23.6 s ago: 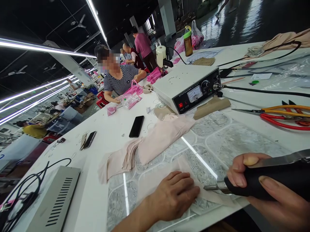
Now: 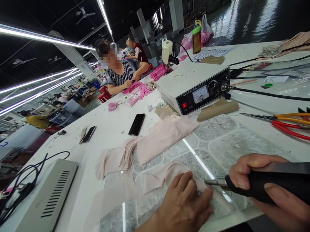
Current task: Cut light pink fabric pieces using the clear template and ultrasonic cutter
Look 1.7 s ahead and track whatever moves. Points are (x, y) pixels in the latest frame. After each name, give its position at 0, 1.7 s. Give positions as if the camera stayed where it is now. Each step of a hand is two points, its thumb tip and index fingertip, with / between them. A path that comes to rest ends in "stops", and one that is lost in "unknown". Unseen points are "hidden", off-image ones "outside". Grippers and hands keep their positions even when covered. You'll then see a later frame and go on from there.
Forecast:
black ultrasonic cutter handpiece: (266, 184) (237, 180)
right hand: (266, 181)/(253, 165) (250, 176)/(239, 167)

